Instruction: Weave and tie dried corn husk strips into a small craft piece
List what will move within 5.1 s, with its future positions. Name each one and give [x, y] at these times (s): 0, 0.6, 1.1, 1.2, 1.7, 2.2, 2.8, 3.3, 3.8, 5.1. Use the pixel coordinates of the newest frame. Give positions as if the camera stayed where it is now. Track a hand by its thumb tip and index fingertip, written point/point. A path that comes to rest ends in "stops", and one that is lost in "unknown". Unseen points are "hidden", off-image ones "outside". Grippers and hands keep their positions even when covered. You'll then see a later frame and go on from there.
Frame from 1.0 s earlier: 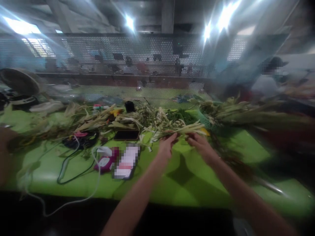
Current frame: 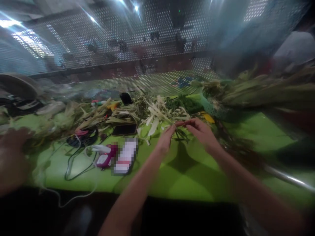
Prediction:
bundle of corn husk strips: [174, 124] [161, 124] [159, 127] [156, 122] [187, 128] [175, 125] [182, 129] [183, 129] [188, 130] [178, 127]
right hand: [187, 125]/[184, 123] [181, 148]/[175, 150] [184, 149]/[181, 150] [183, 152]/[178, 144] [189, 124]/[190, 127] [185, 131]/[188, 136] [189, 125]/[188, 126] [185, 128]/[189, 134] [189, 125]/[191, 126] [183, 126]/[186, 139]

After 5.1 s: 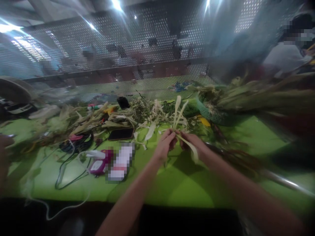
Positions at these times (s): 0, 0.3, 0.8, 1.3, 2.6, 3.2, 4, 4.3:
bundle of corn husk strips: [175, 131] [181, 131] [174, 133] [172, 131] [174, 132] [169, 134] [172, 134] [176, 132]
left hand: [176, 132]/[177, 134] [180, 136]/[180, 140] [177, 134]/[177, 132] [176, 132]/[175, 130] [176, 133]/[176, 130] [173, 131]/[171, 128] [175, 132]/[175, 130] [180, 135]/[181, 133]
right hand: [180, 130]/[183, 143] [185, 129]/[185, 129] [178, 141]/[177, 138] [181, 134]/[179, 132] [181, 131]/[182, 131] [176, 145]/[171, 141] [178, 141]/[174, 140] [181, 134]/[180, 134]

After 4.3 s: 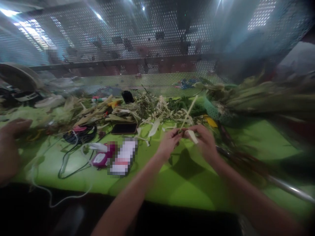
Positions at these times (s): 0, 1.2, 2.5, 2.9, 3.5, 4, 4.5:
bundle of corn husk strips: [182, 130] [178, 129] [185, 133] [181, 132] [182, 135] stops
left hand: [186, 134]/[186, 131] [179, 131]/[176, 131] [189, 141]/[189, 140] [183, 133]/[185, 135] [186, 137]/[182, 140] [180, 140]/[180, 142] [181, 142]/[180, 143]
right hand: [187, 133]/[186, 133] [187, 135]/[186, 134] [186, 133]/[188, 133] [186, 132]/[188, 133] [186, 140]/[182, 140] [188, 138]/[188, 140] [185, 140]/[185, 141]

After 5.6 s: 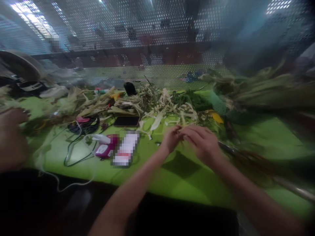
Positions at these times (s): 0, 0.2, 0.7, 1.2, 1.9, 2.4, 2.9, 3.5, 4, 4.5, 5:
bundle of corn husk strips: [180, 132] [177, 129] [177, 130] [178, 129] [191, 131] [188, 132] [199, 134] [184, 130] [185, 128] [186, 129] [194, 132]
left hand: [186, 132]/[184, 133] [180, 122]/[177, 125] [177, 121]/[175, 122] [177, 121]/[175, 123] [191, 128]/[188, 133] [189, 133]/[189, 137] [203, 145]/[204, 145] [184, 123]/[191, 126] [185, 123]/[183, 130] [188, 125]/[184, 133] [195, 132]/[192, 139]
right hand: [188, 137]/[181, 134] [180, 141]/[177, 141] [180, 137]/[179, 136] [180, 140]/[181, 142] [192, 125]/[193, 128] [201, 121]/[203, 112] [199, 122]/[200, 124] [185, 134]/[187, 133] [190, 130]/[190, 130] [191, 129]/[188, 125] [195, 123]/[200, 128]

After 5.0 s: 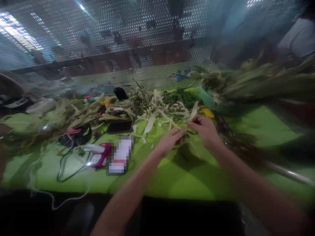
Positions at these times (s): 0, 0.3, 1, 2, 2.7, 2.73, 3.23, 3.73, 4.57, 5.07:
bundle of corn husk strips: [185, 130] [184, 130] [188, 133] [175, 128] [175, 128] [175, 127] [173, 128] [172, 129] [180, 126] [185, 124]
left hand: [186, 130]/[185, 138] [184, 134]/[182, 139] [193, 141]/[191, 144] [178, 123]/[173, 128] [174, 123]/[172, 122] [174, 123]/[172, 123] [173, 122]/[172, 124] [172, 122]/[171, 127] [178, 125]/[177, 128] [183, 125]/[181, 125]
right hand: [186, 121]/[191, 125] [189, 120]/[197, 106] [185, 123]/[186, 124] [187, 125]/[190, 129] [177, 132]/[180, 134] [177, 133]/[180, 134] [177, 134]/[180, 137] [177, 135]/[179, 137] [184, 124]/[184, 124] [189, 122]/[190, 122]

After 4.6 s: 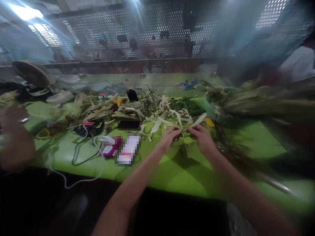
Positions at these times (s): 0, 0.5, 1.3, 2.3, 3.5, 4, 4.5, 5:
bundle of corn husk strips: [185, 130] [188, 129] [188, 130] [183, 127] [178, 127] [188, 128] [187, 131] [185, 128]
left hand: [183, 129]/[181, 132] [187, 129]/[185, 129] [188, 133]/[191, 134] [181, 124]/[181, 127] [178, 122]/[179, 127] [186, 130]/[186, 133] [189, 134]/[192, 134] [185, 129]/[185, 133]
right hand: [188, 128]/[188, 129] [192, 127]/[193, 128] [188, 129]/[191, 130] [182, 131]/[185, 133] [180, 133]/[182, 134] [189, 126]/[190, 129] [187, 129]/[190, 129] [188, 126]/[189, 126]

